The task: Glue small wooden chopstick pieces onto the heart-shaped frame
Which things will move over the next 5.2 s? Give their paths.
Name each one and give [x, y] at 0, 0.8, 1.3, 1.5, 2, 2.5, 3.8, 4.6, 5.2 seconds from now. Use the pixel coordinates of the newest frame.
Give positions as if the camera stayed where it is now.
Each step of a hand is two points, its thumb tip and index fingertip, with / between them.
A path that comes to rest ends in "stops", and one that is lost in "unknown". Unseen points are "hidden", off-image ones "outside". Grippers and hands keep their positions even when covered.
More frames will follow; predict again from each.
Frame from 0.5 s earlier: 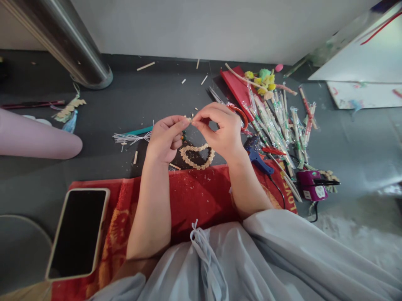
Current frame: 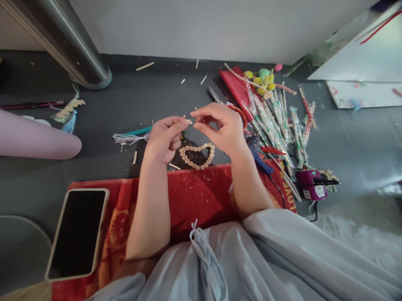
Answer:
small cluster of glued wooden chopstick pieces: [190, 121] [195, 128] [196, 121] [196, 122] [215, 115] [207, 113] [192, 126] [191, 124] [190, 120]
left hand: [190, 123]/[184, 126] [198, 125]/[187, 131] [195, 120]/[187, 134] [193, 123]/[186, 129] unknown
right hand: [191, 124]/[189, 120] [192, 132]/[191, 129] [194, 127]/[193, 122] [193, 128]/[193, 124] [218, 117]/[204, 121] [206, 120]/[202, 114] [193, 127]/[191, 127] [193, 126]/[191, 125] [201, 123]/[197, 112]

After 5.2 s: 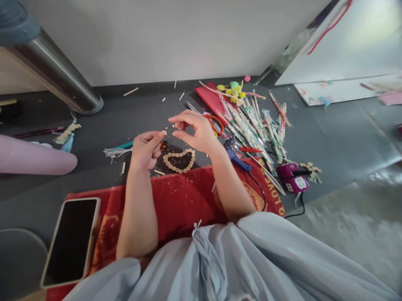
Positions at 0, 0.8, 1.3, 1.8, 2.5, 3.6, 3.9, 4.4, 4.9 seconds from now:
small cluster of glued wooden chopstick pieces: [165, 132] [168, 133] [169, 132] [169, 133] [166, 129] [159, 127] [158, 127] [159, 126] [163, 127]
left hand: [168, 132]/[163, 136] [171, 134]/[165, 136] [170, 134]/[166, 135] [171, 134]/[166, 136] [167, 129]/[164, 133] [160, 123]/[159, 129] [159, 122]/[158, 130] [160, 119]/[158, 130] [164, 119]/[163, 131]
right hand: [172, 133]/[167, 125] [168, 134]/[169, 135] [170, 130]/[168, 133] [168, 135]/[171, 135] [172, 126]/[173, 129] [185, 122]/[190, 131] [200, 124]/[199, 123] [238, 160]/[242, 153] [232, 161]/[235, 154]

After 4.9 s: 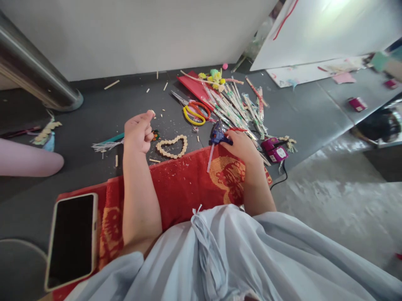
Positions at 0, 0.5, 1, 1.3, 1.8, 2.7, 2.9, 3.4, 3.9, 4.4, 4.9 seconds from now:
blue hot glue gun: [219, 135] [235, 124] [248, 103] [211, 107] [202, 114] [199, 122] [199, 122] [199, 122] [199, 122] [211, 118] [220, 137]
small cluster of glued wooden chopstick pieces: [153, 112] [151, 112] [150, 111] [153, 114] [156, 114] [166, 120] [165, 121] [166, 121] [165, 120] [158, 115] [149, 114]
left hand: [153, 103]/[152, 117] [151, 102]/[151, 116] [149, 100]/[149, 116] [156, 108]/[152, 117] [159, 111]/[154, 117] [169, 118]/[163, 123] [168, 119]/[162, 123] [168, 119]/[162, 124] [168, 118]/[163, 123] [161, 112]/[157, 118] [152, 112]/[149, 119]
right hand: [221, 143]/[224, 136] [235, 135]/[233, 130] [254, 111]/[232, 116] [215, 114]/[203, 125] [209, 119]/[196, 133] [203, 127]/[197, 141] [204, 127]/[197, 141] [203, 127]/[197, 142] [203, 126]/[195, 140] [209, 126]/[207, 132] [226, 146]/[227, 137]

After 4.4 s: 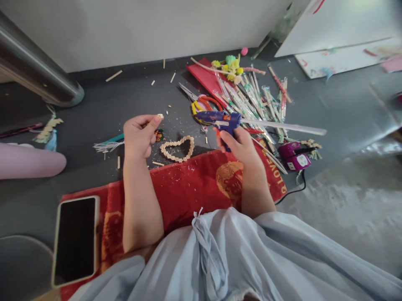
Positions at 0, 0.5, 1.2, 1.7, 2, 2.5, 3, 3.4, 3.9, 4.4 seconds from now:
blue hot glue gun: [223, 122] [231, 139] hidden hidden hidden [226, 153] stops
small cluster of glued wooden chopstick pieces: [161, 115] [152, 114] [151, 117] [150, 117] [150, 116] [159, 121] stops
left hand: [165, 113]/[160, 119] [155, 112]/[152, 118] [151, 116]/[151, 121] [151, 116]/[151, 120] [152, 116]/[151, 120] [163, 122]/[159, 126] [165, 121]/[158, 127] [165, 117]/[159, 125] stops
right hand: [220, 131]/[217, 136] [237, 150]/[239, 140] [170, 114]/[168, 114] [168, 112]/[169, 114] [171, 110]/[171, 113] [167, 120]/[168, 110] [163, 121]/[167, 117] [167, 122]/[159, 117] [165, 122]/[162, 113] [162, 119]/[166, 114]

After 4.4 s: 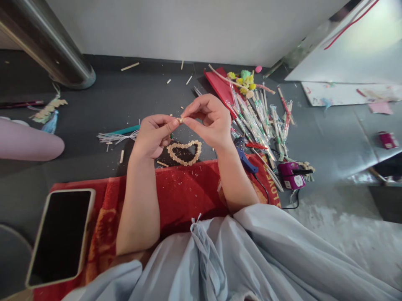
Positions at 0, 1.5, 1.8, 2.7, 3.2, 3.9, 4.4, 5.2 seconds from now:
small cluster of glued wooden chopstick pieces: [179, 120] [181, 124] [185, 127] [183, 126] [182, 125] [182, 124] [190, 145] [203, 178]
left hand: [185, 119]/[176, 124] [185, 124]/[175, 127] [187, 128]/[181, 129] [187, 125]/[178, 128] [184, 126]/[176, 128] [174, 112]/[173, 123] [204, 108]/[201, 122] [196, 177]/[197, 182]
right hand: [181, 119]/[185, 115] [181, 128]/[177, 118] [183, 130]/[180, 127] [180, 130]/[179, 125] [179, 130]/[178, 125] [182, 130]/[178, 123] [204, 144]/[202, 143] [203, 183]/[201, 179]

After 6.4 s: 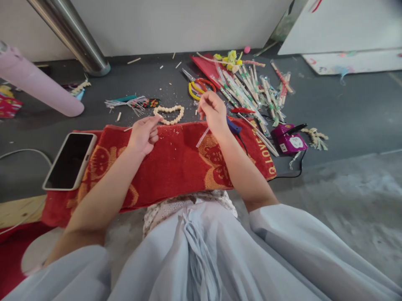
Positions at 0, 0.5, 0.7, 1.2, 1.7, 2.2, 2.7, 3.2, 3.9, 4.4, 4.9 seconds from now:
blue hot glue gun: [233, 127] [233, 127] [233, 127] [233, 127] [233, 127] [233, 127] [233, 127] [221, 119] [238, 90] [200, 103] [198, 111]
small cluster of glued wooden chopstick pieces: [161, 118] [151, 111] [156, 114] [174, 126] [175, 129] [175, 129] [175, 128] [172, 126] [171, 124] [163, 118] [163, 118]
left hand: [162, 115]/[161, 121] [152, 106]/[152, 114] [157, 110]/[157, 118] [175, 125]/[171, 130] unknown
right hand: [198, 95]/[195, 105] [193, 106]/[202, 120] [189, 118]/[193, 121] [174, 129]/[170, 123] [173, 132]/[172, 130] [173, 131]/[172, 130] [178, 133]/[173, 129] [223, 125]/[233, 120] [233, 93]/[226, 99] [199, 108]/[198, 123] [197, 114]/[197, 130]

